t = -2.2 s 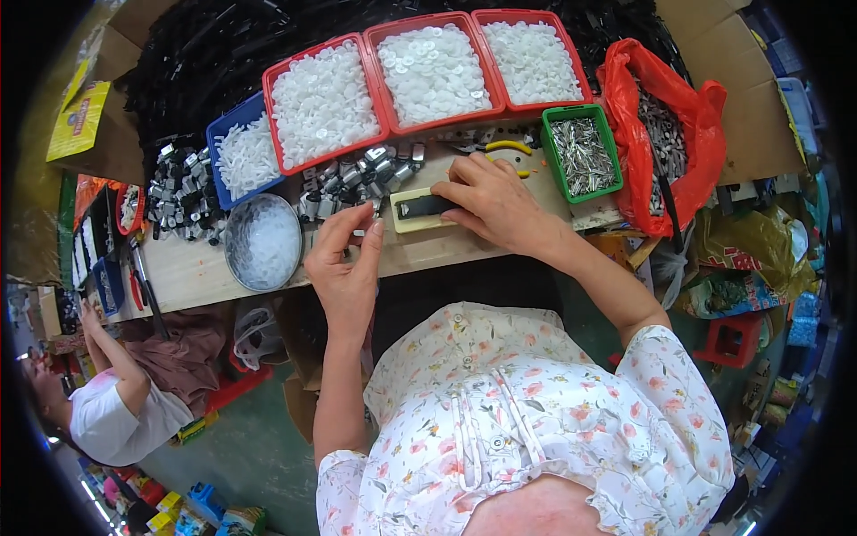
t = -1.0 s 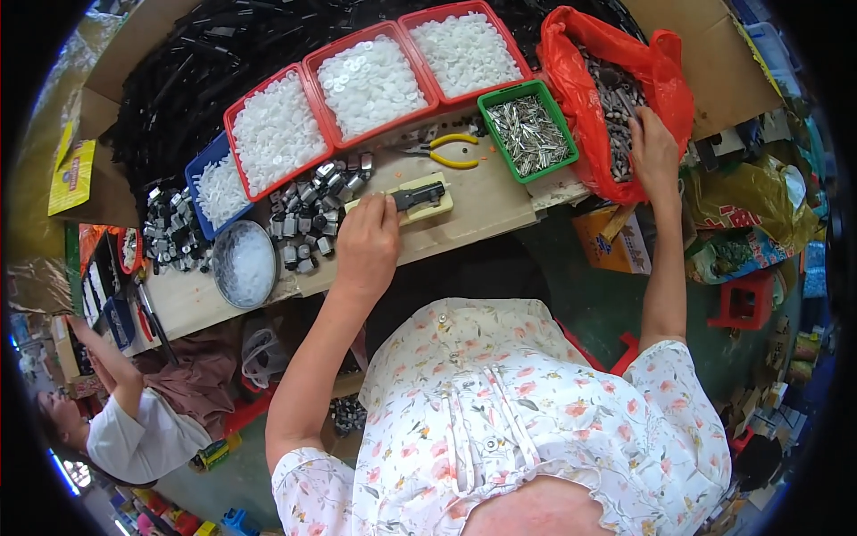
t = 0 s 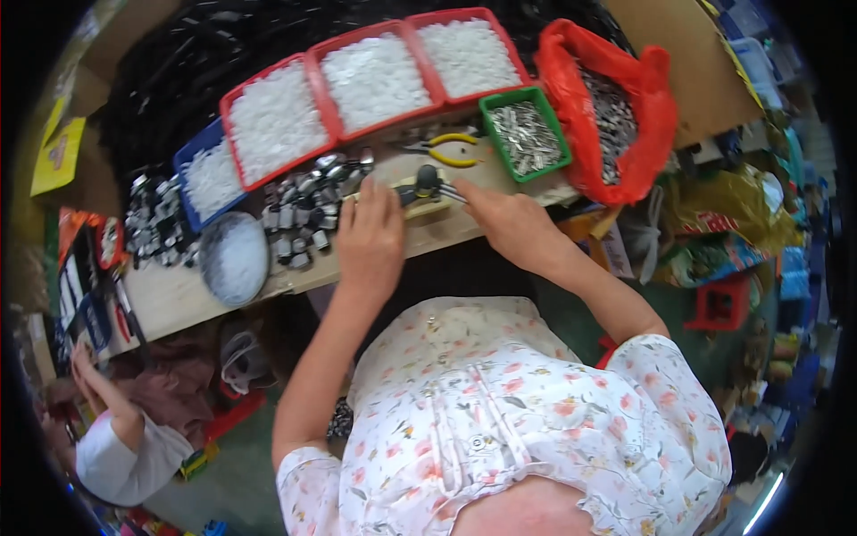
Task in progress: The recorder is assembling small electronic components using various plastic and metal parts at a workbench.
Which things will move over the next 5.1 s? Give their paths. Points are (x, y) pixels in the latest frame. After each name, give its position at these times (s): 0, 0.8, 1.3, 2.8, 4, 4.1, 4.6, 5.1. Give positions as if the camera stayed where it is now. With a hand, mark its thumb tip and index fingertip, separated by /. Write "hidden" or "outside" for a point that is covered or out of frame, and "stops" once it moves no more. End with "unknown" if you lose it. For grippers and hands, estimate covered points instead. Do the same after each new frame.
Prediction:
black plastic housing assembly: (407, 193) (386, 199) (380, 203) (385, 171) (329, 208) (330, 210) (350, 203) (314, 212)
black-handled hammer: (474, 202) (424, 185) (454, 203) (622, 135) (620, 146) stops
yellow-handled pliers: (438, 150) (438, 150) (438, 150) (438, 150) (426, 149) (426, 149) (431, 146) (423, 164)
left hand: (391, 222)/(388, 198) (411, 244)/(403, 208) (379, 240)/(374, 214) (392, 195)/(386, 157) (241, 150)/(275, 190) (242, 152)/(274, 191) (373, 163)/(369, 195) (231, 169)/(259, 203)
right hand: (472, 213)/(458, 184) (428, 195)/(403, 153) (449, 212)/(435, 184) (612, 113)/(614, 101) (452, 167)/(446, 157) (447, 164)/(442, 152) (446, 157)/(442, 146) (444, 159)/(436, 149)

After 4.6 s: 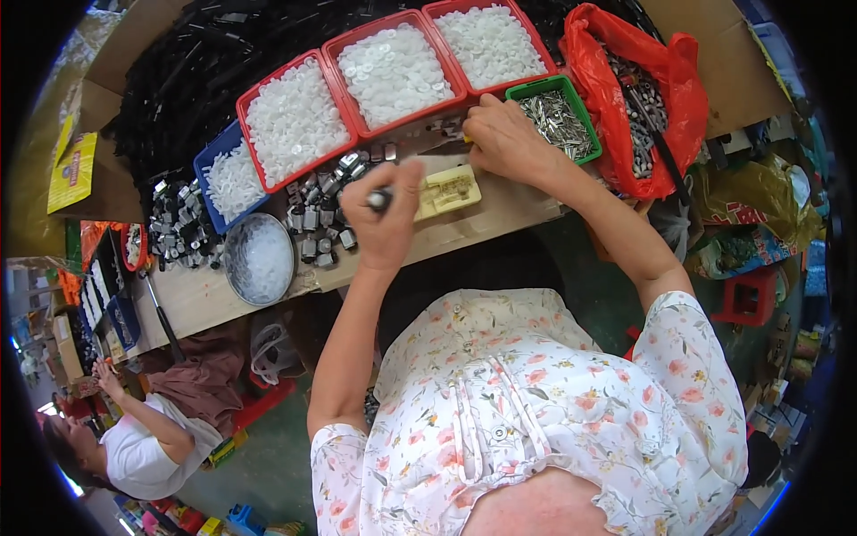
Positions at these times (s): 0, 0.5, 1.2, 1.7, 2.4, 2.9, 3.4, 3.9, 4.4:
black plastic housing assembly: (380, 200) (344, 208) (387, 238) (413, 253) (372, 240) (378, 235) (386, 239) (387, 245) (386, 234)
yellow-handled pliers: (463, 137) (456, 156) (464, 155) (464, 155) (462, 159) (473, 149) (448, 201) (456, 214) (472, 188)
left hand: (403, 159)/(399, 191) (257, 168)/(286, 201) (293, 158)/(319, 205) (312, 162)/(339, 214) (338, 200)/(359, 200) (385, 209)/(380, 207) (413, 239)/(400, 214) (422, 239)/(403, 223) (414, 226)/(402, 209)
right hand: (479, 147)/(475, 136) (477, 151)/(469, 140) (422, 264)/(422, 237) (448, 278)/(426, 239) (488, 167)/(477, 151) (492, 155)/(486, 151) (485, 202)/(456, 193) (487, 223)/(465, 213) (494, 203)/(477, 195)

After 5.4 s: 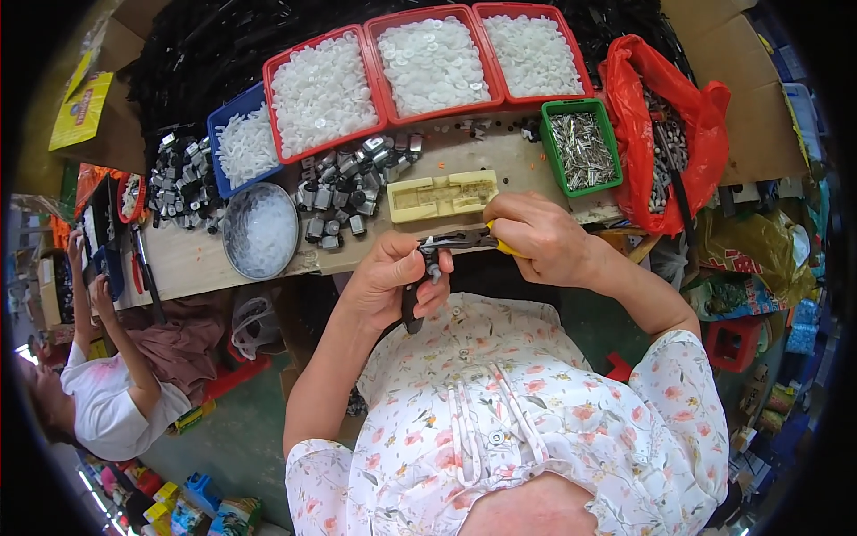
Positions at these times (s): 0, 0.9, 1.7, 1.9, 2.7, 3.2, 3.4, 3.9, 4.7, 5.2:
yellow-handled pliers: (490, 237) (490, 152) stops
black plastic housing shell: hidden hidden hidden (404, 68) (432, 195) stops
small silver motor: hidden hidden hidden hidden hidden hidden (400, 161) (400, 184) (408, 195) (412, 198)
left hand: (411, 260)/(442, 274) (317, 103)/(317, 93) (303, 8)/(301, 12) (343, 94)/(348, 83) (411, 224)/(408, 204) (369, 215)/(369, 188) (364, 203)/(374, 174) (394, 198)/(388, 170) (386, 220)/(379, 201) (411, 222)/(405, 199)
right hand: (512, 245)/(502, 236) (518, 178)/(498, 153) (480, 167)/(444, 133) (486, 132)/(467, 92) (468, 212)/(460, 200) (409, 176)/(419, 160) (393, 172)/(405, 155) (416, 193)/(390, 170) (423, 206)/(419, 186) (427, 209)/(420, 188)

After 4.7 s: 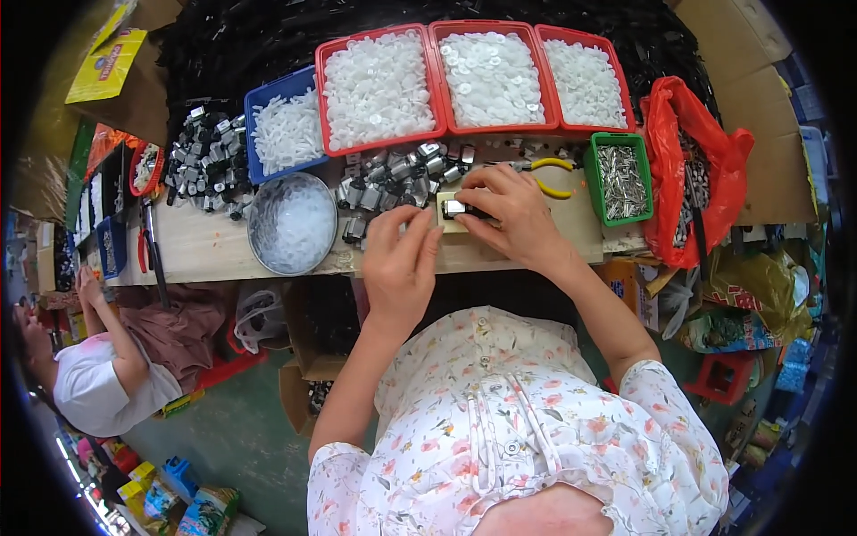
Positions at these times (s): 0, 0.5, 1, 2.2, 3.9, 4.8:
small white plastic gear: hidden hidden hidden hidden (463, 188) (483, 199)
thin metal pin: hidden hidden hidden hidden (617, 171) (501, 197)
left hand: (433, 230)/(428, 211) (453, 235)/(452, 211) (454, 239)/(451, 214) (401, 127)/(399, 124) (463, 176)/(471, 173) (492, 194)/(489, 181)
right hand: (467, 220)/(467, 200) (470, 223)/(466, 202) (537, 202)/(537, 183) (632, 175)/(633, 167) (617, 171)/(618, 163) (508, 204)/(512, 202)

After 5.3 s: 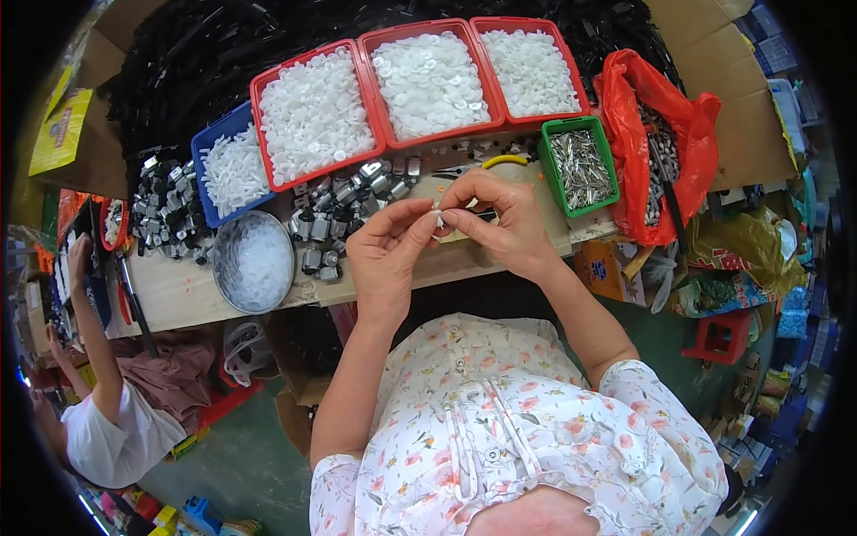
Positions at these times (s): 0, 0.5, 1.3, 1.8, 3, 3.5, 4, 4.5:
yellow-handled pliers: (490, 166) (490, 166) (490, 166) (490, 166) (490, 166) (490, 166) (490, 166) (469, 174)
round white plastic gear: hidden hidden hidden hidden hidden hidden (391, 201) (353, 247)
left hand: (428, 219)/(424, 197) (435, 245)/(420, 211) (433, 254)/(431, 228) (434, 249)/(429, 230) (413, 98)/(417, 95) (433, 134)/(432, 129) (382, 203)/(379, 193) (345, 250)/(341, 241)
right hand: (447, 216)/(445, 207) (451, 221)/(452, 210) (445, 218)/(440, 207) (355, 439)/(302, 457) (587, 152)/(588, 147) (556, 173)/(554, 165) (534, 179)/(532, 169) (478, 198)/(479, 187)

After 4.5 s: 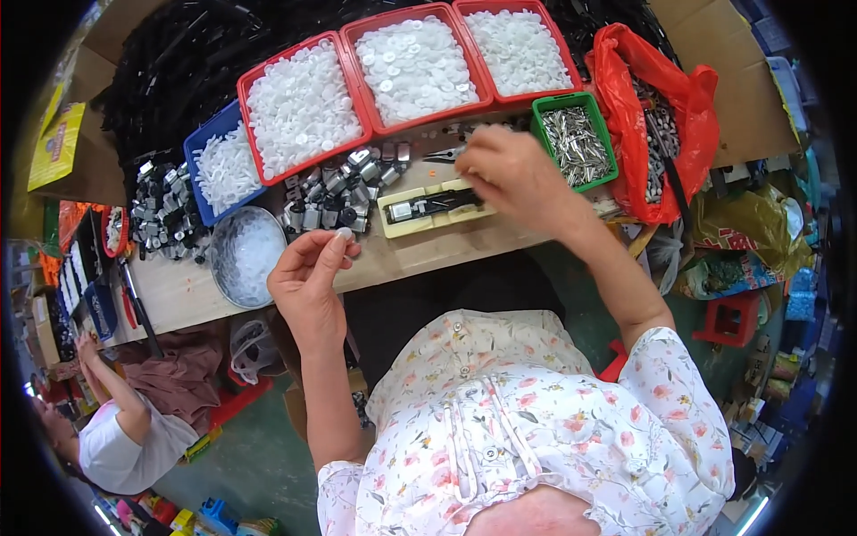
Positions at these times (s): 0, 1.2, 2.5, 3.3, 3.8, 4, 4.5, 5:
yellow-handled pliers: (461, 155) (497, 186) (537, 136) (531, 179) (516, 193) stops
round white plastic gear: (344, 234) (364, 238) (347, 246) (380, 239) (351, 241) (335, 243) (368, 225) (345, 246)
left hand: (337, 238)/(333, 229) (358, 243)/(352, 233) (338, 251)/(331, 244) (369, 248)/(362, 236) (344, 247)/(338, 238) (329, 249)/(325, 241) (364, 236)/(359, 229) (339, 254)/(334, 246)
right hand: (471, 179)/(471, 168) (526, 195)/(516, 189) (562, 155)/(556, 147) (529, 222)/(537, 189) (499, 174)/(494, 162) (495, 170)/(492, 165) (501, 170)/(493, 167) (476, 165)/(473, 161)

